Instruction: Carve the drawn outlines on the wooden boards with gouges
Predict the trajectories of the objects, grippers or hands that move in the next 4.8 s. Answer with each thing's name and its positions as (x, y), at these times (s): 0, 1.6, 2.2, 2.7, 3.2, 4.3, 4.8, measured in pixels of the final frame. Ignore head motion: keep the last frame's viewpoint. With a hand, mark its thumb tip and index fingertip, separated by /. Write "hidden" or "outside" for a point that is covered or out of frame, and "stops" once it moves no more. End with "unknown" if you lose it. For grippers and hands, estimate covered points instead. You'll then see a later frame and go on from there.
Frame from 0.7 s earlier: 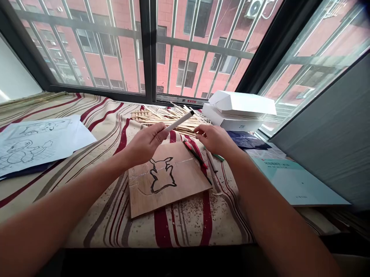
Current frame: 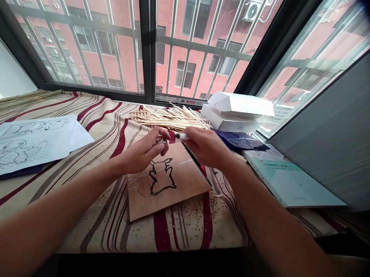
wooden board with drawn outline: (164, 178) (163, 180) (154, 175) (148, 168) (147, 179) (140, 158) hidden
white marker pen: (185, 136) (181, 134) (193, 145) (196, 148) (197, 151) (213, 145) (161, 157)
left hand: (166, 143)/(168, 140) (168, 147)/(166, 125) (163, 133)/(156, 143) (160, 127)/(152, 140) (165, 144)/(156, 144) (154, 113)/(148, 130) unknown
right hand: (184, 136)/(183, 140) (187, 140)/(186, 144) (187, 152)/(188, 147) (192, 153)/(191, 144) (190, 156)/(193, 152) (201, 150)/(204, 145) (157, 159)/(154, 154)

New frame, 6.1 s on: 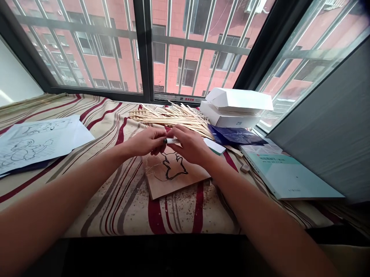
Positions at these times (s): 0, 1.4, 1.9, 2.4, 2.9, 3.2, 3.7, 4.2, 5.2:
left hand: (171, 142)/(166, 146) (170, 144)/(170, 135) (145, 136)/(135, 138) (149, 139)/(142, 142) (149, 142)/(145, 143) (151, 142)/(149, 142) (155, 140)/(146, 145) (152, 139)/(154, 141) (154, 142)/(157, 142)
right hand: (169, 143)/(167, 139) (174, 140)/(172, 140) (161, 141)/(162, 148) (158, 153)/(167, 157) (158, 154)/(166, 158) (158, 155)/(167, 158) (158, 154)/(167, 157) stops

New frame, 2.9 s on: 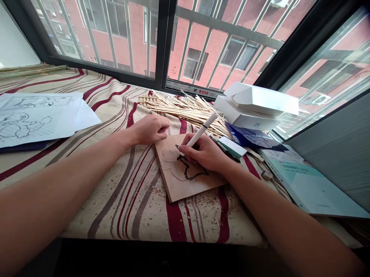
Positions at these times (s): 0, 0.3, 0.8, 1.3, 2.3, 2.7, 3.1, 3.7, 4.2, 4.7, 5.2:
left hand: (163, 132)/(159, 133) (165, 133)/(164, 132) (171, 131)/(160, 136) (167, 130)/(168, 132) (168, 133)/(170, 134) (168, 134)/(171, 134) (168, 134)/(172, 135) (167, 132)/(170, 131) (168, 133)/(172, 133) stops
right hand: (177, 148)/(185, 153) (177, 149)/(186, 153) (177, 148)/(185, 152) (178, 144)/(185, 149) (177, 145)/(185, 151) (177, 145)/(184, 151) (178, 144)/(183, 149) (177, 145)/(182, 149) (176, 143)/(180, 148) stops

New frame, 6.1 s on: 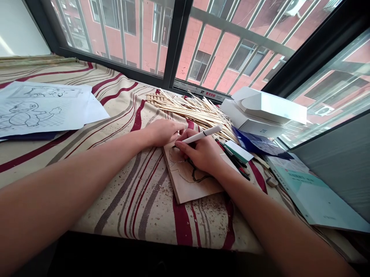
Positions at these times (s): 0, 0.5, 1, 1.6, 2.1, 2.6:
white marker pen: (198, 136) (196, 137) (202, 134) (200, 137) (198, 145) (197, 143)
right hand: (176, 142)/(181, 146) (177, 142)/(182, 146) (179, 141)/(185, 146) (177, 144)/(181, 147) (174, 150)/(178, 152) (174, 148)/(178, 151)

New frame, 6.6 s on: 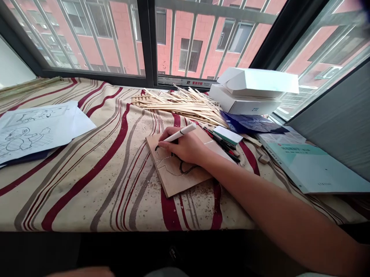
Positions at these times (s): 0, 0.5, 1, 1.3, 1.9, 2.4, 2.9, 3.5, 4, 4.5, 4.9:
right hand: (159, 145)/(162, 145) (158, 148)/(161, 148) (158, 148)/(161, 150) (157, 147)/(162, 149) (156, 148)/(160, 151) (156, 148)/(160, 152) (155, 151)/(161, 155) (156, 151)/(161, 155) (155, 152)/(161, 156) (159, 155)/(164, 157) (161, 155)/(166, 157)

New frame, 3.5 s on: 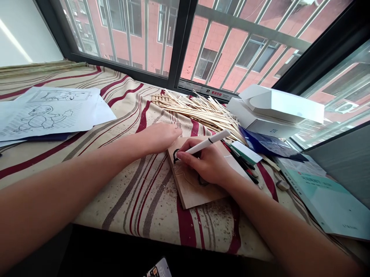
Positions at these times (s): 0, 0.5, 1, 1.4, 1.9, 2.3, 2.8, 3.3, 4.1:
right hand: (178, 155)/(182, 160) (177, 157)/(182, 161) (181, 160)/(186, 163) (183, 160)/(188, 164) (184, 159)/(189, 163) (184, 159)/(188, 162) (181, 161)/(184, 164) (178, 157)/(183, 160) (177, 155)/(182, 157)

